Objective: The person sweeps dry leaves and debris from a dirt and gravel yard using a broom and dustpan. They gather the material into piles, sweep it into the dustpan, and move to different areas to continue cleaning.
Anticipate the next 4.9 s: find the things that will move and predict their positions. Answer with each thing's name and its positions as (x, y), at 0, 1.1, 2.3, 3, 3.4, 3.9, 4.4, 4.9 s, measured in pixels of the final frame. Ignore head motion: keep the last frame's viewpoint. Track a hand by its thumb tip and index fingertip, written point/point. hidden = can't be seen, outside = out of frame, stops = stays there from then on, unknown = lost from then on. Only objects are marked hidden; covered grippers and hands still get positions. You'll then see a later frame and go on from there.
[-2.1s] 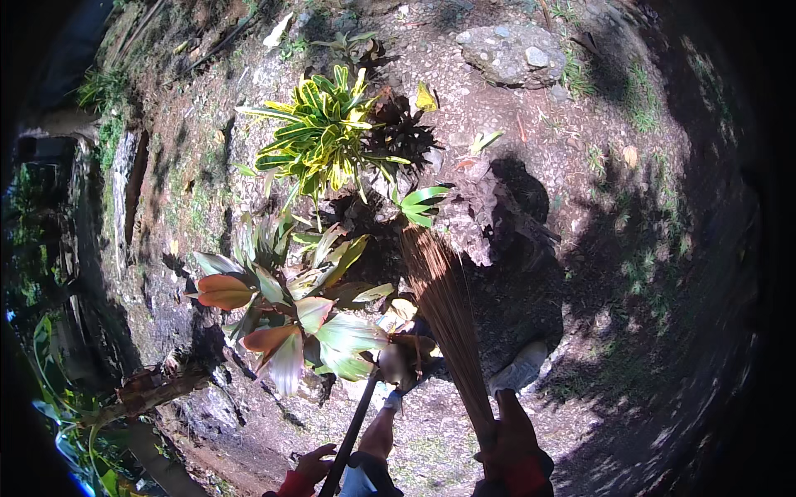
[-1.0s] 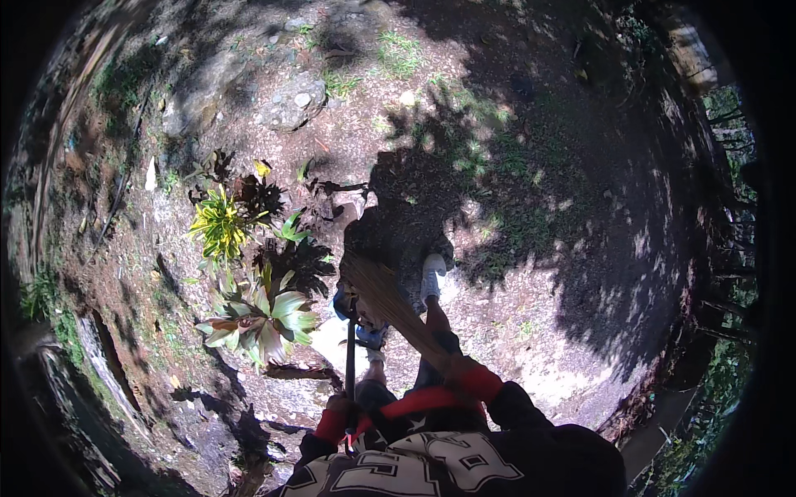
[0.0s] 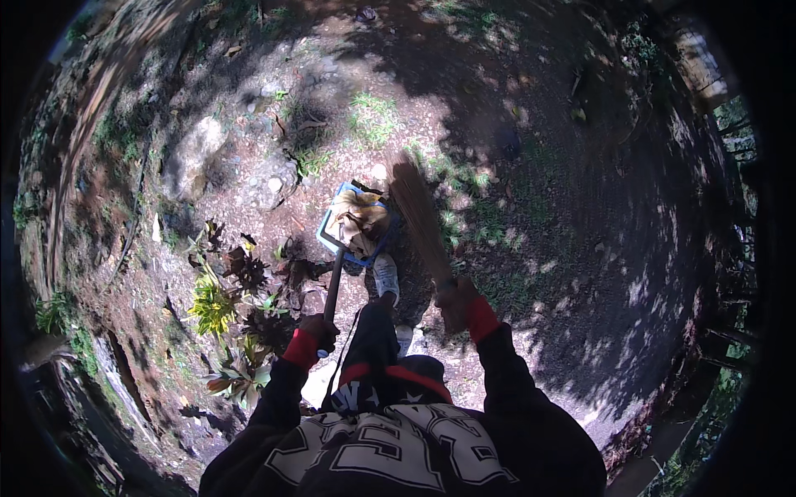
brown stick broom: (427, 236) (376, 176) (403, 137) (515, 71) (498, 88) (502, 74) (502, 71) (494, 72)
blue long-handled dustpan: (356, 227) (327, 178) (358, 137) (460, 81) (470, 71) (466, 75) stops
bunch of dry leaves: (358, 219) (324, 173) (356, 134) (460, 79) (470, 70) (466, 73) stops
left hand: (336, 329)/(334, 329) (326, 259)/(329, 263) (334, 223)/(335, 225) (436, 119)/(434, 120) (464, 103)/(462, 100) (451, 104)/(449, 106) (443, 104)/(442, 107) (440, 98)/(438, 97)
right hand: (439, 301)/(445, 291) (408, 215)/(417, 216) (440, 189)/(448, 185) (530, 109)/(530, 108) (530, 120)/(527, 121) (509, 92)/(510, 98) (478, 68)/(479, 75) (491, 87)/(491, 96)

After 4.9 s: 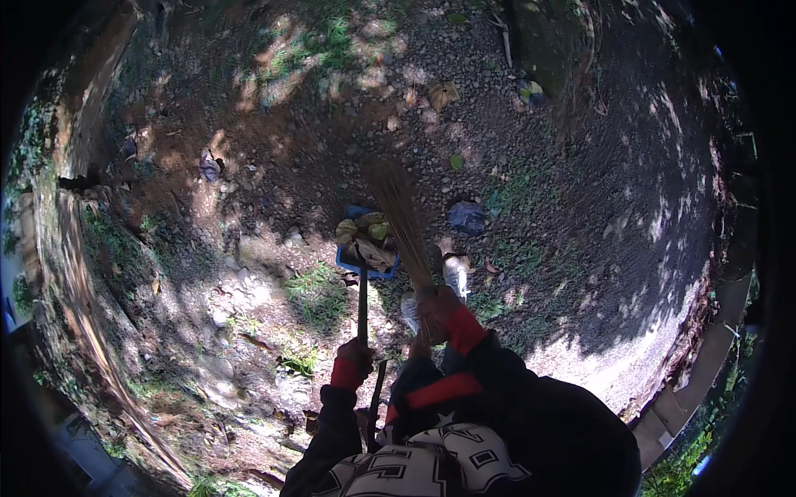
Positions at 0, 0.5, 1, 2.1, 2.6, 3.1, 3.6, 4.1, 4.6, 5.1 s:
brown stick broom: (405, 236) (389, 229) (356, 184) (432, 142) (421, 159) (424, 170) (427, 192) (442, 223) (470, 263) (519, 266)
blue long-handled dustpan: (367, 244) (371, 235) (383, 236) (381, 224) (382, 234) (367, 229) (381, 217) (386, 231) (417, 266) (433, 265)
bunch of dry leaves: (366, 239) (361, 231) (385, 228) (377, 222) (378, 233) (363, 230) (377, 215) (380, 230) (414, 264) (433, 263)
curled yellow-green leaf: (386, 177) (386, 177) (386, 177) (385, 176) (384, 188) (382, 191) (378, 204) hidden hidden hidden
left hand: (370, 348)/(368, 349) (375, 337)/(371, 339) (370, 338)/(365, 340) (451, 307)/(447, 309) (461, 307)/(458, 308) (457, 292)/(454, 294) (475, 273)/(474, 274) (462, 338)/(463, 338) (450, 359)/(449, 357) (443, 356)/(445, 354)
right hand: (415, 302)/(421, 300) (374, 274)/(377, 273) (334, 231)/(337, 233) (503, 176)/(496, 160) (495, 193)/(488, 177) (495, 204)/(491, 185) (501, 231)/(498, 214) (513, 280)/(512, 262) (519, 325)/(519, 311) (510, 322)/(513, 318)

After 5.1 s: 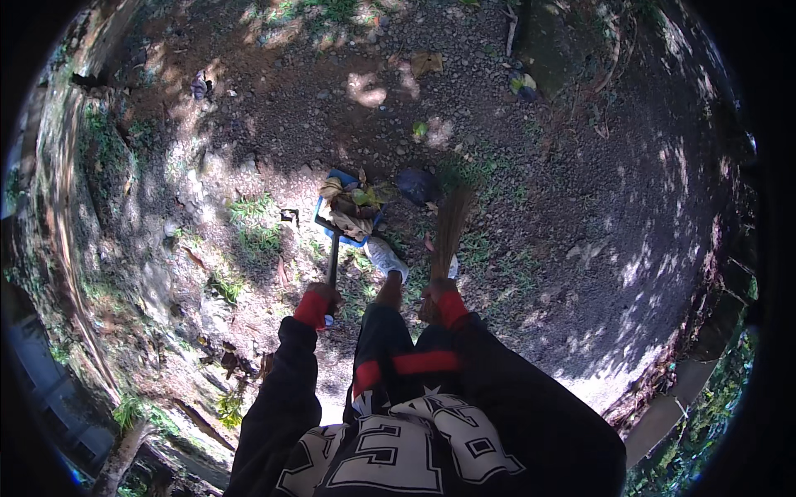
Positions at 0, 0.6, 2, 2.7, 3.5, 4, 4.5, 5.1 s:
brown stick broom: (448, 242) (439, 242) (374, 242) (424, 213) (374, 235) (424, 179) (546, 167) (529, 103)
blue long-handled dustpan: (350, 209) (371, 209) (344, 206) (351, 209) (355, 198) (396, 138) (466, 80) (494, 54)
bunch of dry leaves: (350, 206) (369, 206) (342, 196) (351, 201) (344, 188) (382, 130) (462, 76) (492, 51)
large dark bluish leaf: (418, 185) (411, 180) (379, 186) (382, 187) hidden hidden (453, 88) (480, 75)
yellow and dark leaf clump: (524, 86) (524, 86) (524, 86) (524, 86) (524, 86) (524, 86) (524, 86) (525, 69)
left hand: (334, 306)/(336, 303) (321, 297)/(317, 298) (299, 291)/(295, 287) (307, 282)/(313, 277) (315, 283)/(315, 285) (330, 243)/(334, 233) (395, 163)/(398, 152) (422, 75)/(420, 76)
right hand: (421, 298)/(427, 295) (427, 308)/(439, 302) (378, 317)/(383, 312) (405, 283)/(412, 283) (382, 316)/(386, 306) (438, 295)/(447, 282) (529, 223)/(529, 221) (516, 144)/(516, 151)

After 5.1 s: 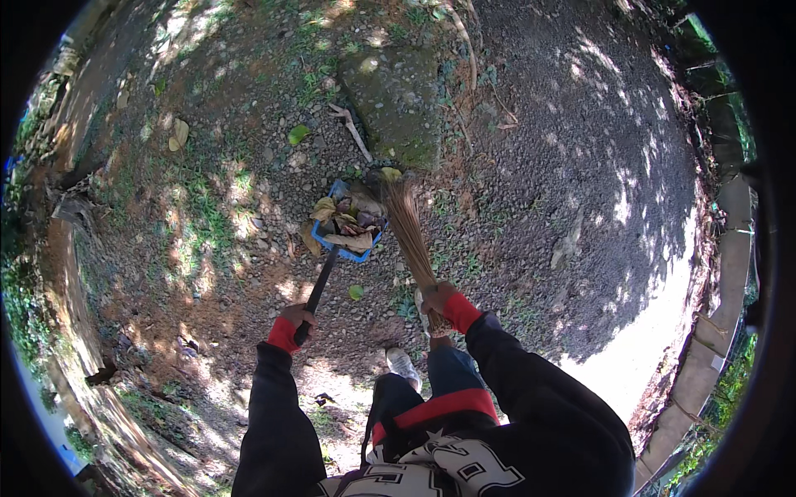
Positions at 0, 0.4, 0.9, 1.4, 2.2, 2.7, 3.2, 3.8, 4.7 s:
brown stick broom: (412, 242) (433, 233) (360, 244) (393, 245) (620, 214) (676, 192) (712, 185) (724, 183) (726, 162)
blue long-handled dustpan: (350, 222) (343, 218) (329, 217) (360, 205) (625, 172) (680, 162) (709, 162) (721, 165) (727, 151)
bunch of dry leaves: (346, 221) (353, 219) (351, 217) (350, 184) (523, 138) (596, 131) (642, 137) (672, 142) (689, 137)
yellow and dark leaf clump: (391, 176) (379, 176) (370, 180) hidden hidden hidden hidden hidden hidden
left hand: (314, 320)/(314, 314) (326, 296)/(324, 299) (322, 315)/(320, 314) (316, 340)/(314, 331) (568, 230)/(563, 225) (656, 169)/(653, 166) (696, 159)/(694, 158) (711, 150)/(709, 149) (721, 143)/(720, 142)
right hand: (424, 303)/(429, 303) (416, 297)/(424, 296) (368, 324)/(378, 319) (395, 357)/(416, 335) (598, 292)/(597, 288) (665, 232)/(661, 233) (707, 214)/(704, 214) (720, 196)/(718, 196) (724, 173)/(723, 175)

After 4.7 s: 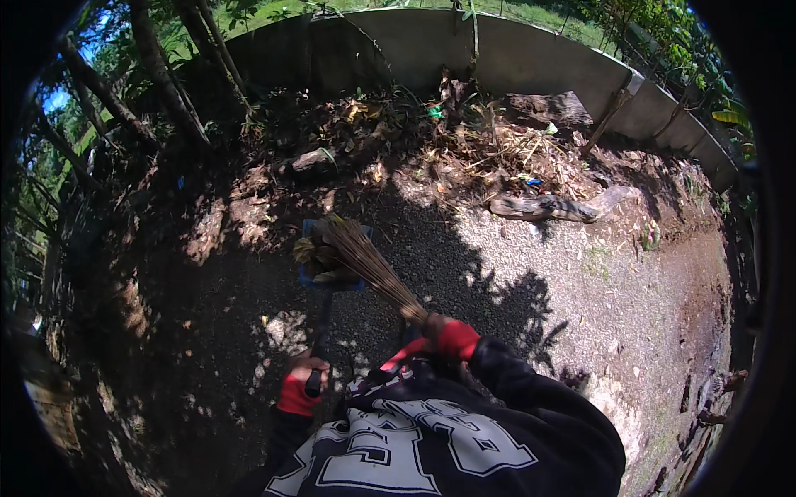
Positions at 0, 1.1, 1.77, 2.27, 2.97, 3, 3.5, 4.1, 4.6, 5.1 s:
brown stick broom: (377, 270) (342, 81) (372, 92) (356, 91) (376, 131) (375, 133) (296, 136) (194, 167) (164, 186) (162, 140)
blue long-handled dustpan: (333, 256) (304, 66) (304, 48) (323, 66) (261, 174) (260, 178) (211, 209) (167, 238) (141, 241) (126, 236)
bunch of dry leaves: (323, 253) (313, 102) (345, 122) (345, 122) (345, 122) (345, 122) (345, 122) hidden hidden hidden
left hand: (324, 364)/(323, 357) (311, 112)/(302, 110) (319, 96)/(312, 86) (336, 112)/(322, 103) (308, 185)/(305, 189) (304, 190)/(301, 194) (249, 214)/(248, 219) (185, 241)/(186, 241) (145, 247)/(146, 248) (123, 236)/(124, 237)
right hand: (424, 344)/(429, 331) (364, 106)/(369, 106) (373, 97)/(371, 101) (368, 97)/(367, 99) (379, 139)/(380, 140) (376, 141)/(376, 142) (298, 150)/(300, 153) (202, 168)/(204, 170) (170, 188)/(173, 187) (161, 157)/(165, 154)

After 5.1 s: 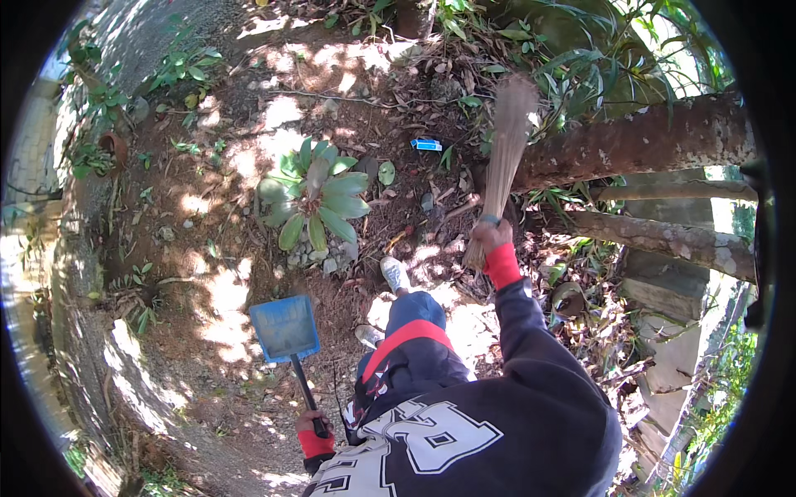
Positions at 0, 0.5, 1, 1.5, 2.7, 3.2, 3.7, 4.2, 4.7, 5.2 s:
brown stick broom: (501, 168) (463, 156) (428, 204) (510, 151) (311, 371) (261, 391) (254, 384) (220, 411) (204, 390) (158, 417)
blue long-handled dustpan: (285, 328) (287, 311) (297, 315) (284, 322) (357, 465) (333, 484) (253, 486) (201, 476) (183, 478) (193, 489)
small blue packet: (427, 144) (432, 130) (520, 79) (520, 79) hidden hidden hidden hidden hidden hidden
pale green oval leaf: (387, 173) (387, 173) (415, 164) hidden hidden hidden hidden hidden hidden hidden
left hand: (315, 412)/(317, 414) (308, 401)/(308, 401) (311, 401)/(310, 404) (322, 409)/(322, 409) (390, 466)/(394, 465) (359, 488)/(361, 487) (282, 492)/(283, 492) (229, 488)/(231, 489) (206, 493)/(207, 493) (209, 495)/(209, 494)
right hand: (474, 232)/(483, 226) (456, 188)/(459, 189) (442, 247)/(445, 237) (484, 200)/(486, 200) (342, 395)/(347, 384) (287, 411)/(290, 406) (274, 402)/(277, 401) (225, 420)/(229, 413) (212, 400)/(204, 390) (166, 428)/(167, 419)

